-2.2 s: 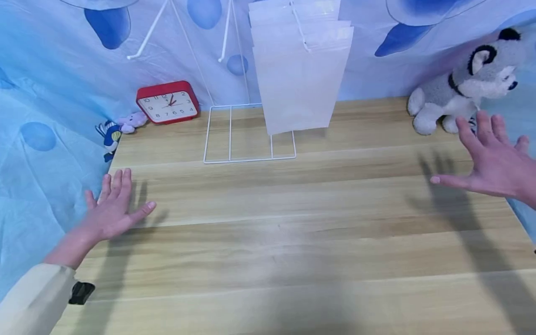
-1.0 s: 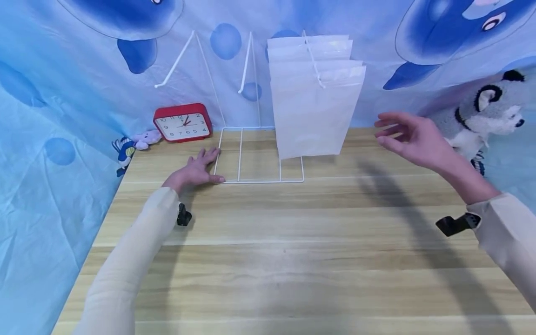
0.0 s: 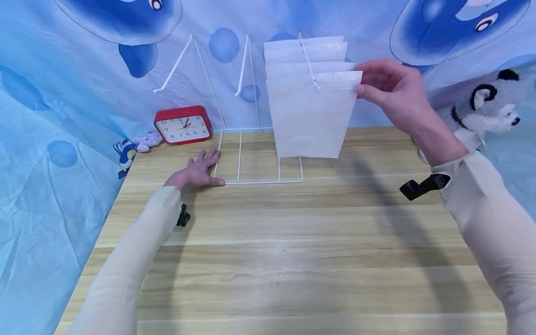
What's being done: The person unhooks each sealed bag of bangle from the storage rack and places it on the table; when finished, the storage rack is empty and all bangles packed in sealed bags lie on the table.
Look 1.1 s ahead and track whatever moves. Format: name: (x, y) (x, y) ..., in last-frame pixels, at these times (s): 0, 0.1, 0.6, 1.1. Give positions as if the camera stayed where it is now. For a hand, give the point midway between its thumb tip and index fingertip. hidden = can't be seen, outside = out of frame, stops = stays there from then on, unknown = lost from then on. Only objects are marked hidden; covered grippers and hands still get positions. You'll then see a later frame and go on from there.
right hand: (353, 79) (348, 79) (333, 78) (334, 77)

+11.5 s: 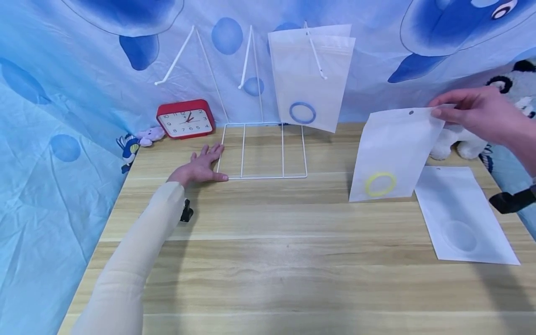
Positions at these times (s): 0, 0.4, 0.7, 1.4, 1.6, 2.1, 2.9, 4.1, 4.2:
sealed bag with yellow bangle: (394, 154) (385, 151) (381, 152) (376, 153) (375, 153) (373, 155) stops
right hand: (432, 109) (413, 104) (405, 106) (394, 111) (390, 112) (386, 115) (384, 115) (364, 63) unknown

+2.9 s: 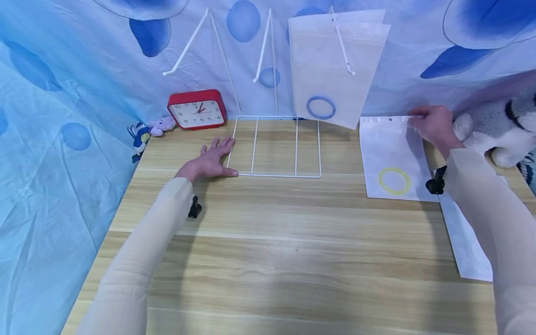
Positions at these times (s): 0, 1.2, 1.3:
right hand: (412, 113) (398, 55) unknown

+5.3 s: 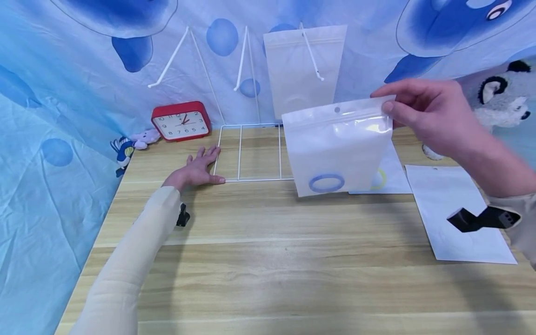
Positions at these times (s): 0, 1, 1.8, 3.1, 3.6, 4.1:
sealed bag with blue bangle: (338, 148) (326, 216) (320, 225) (320, 231) stops
right hand: (377, 101) (356, 167) (336, 176) (331, 181) (339, 128) unknown

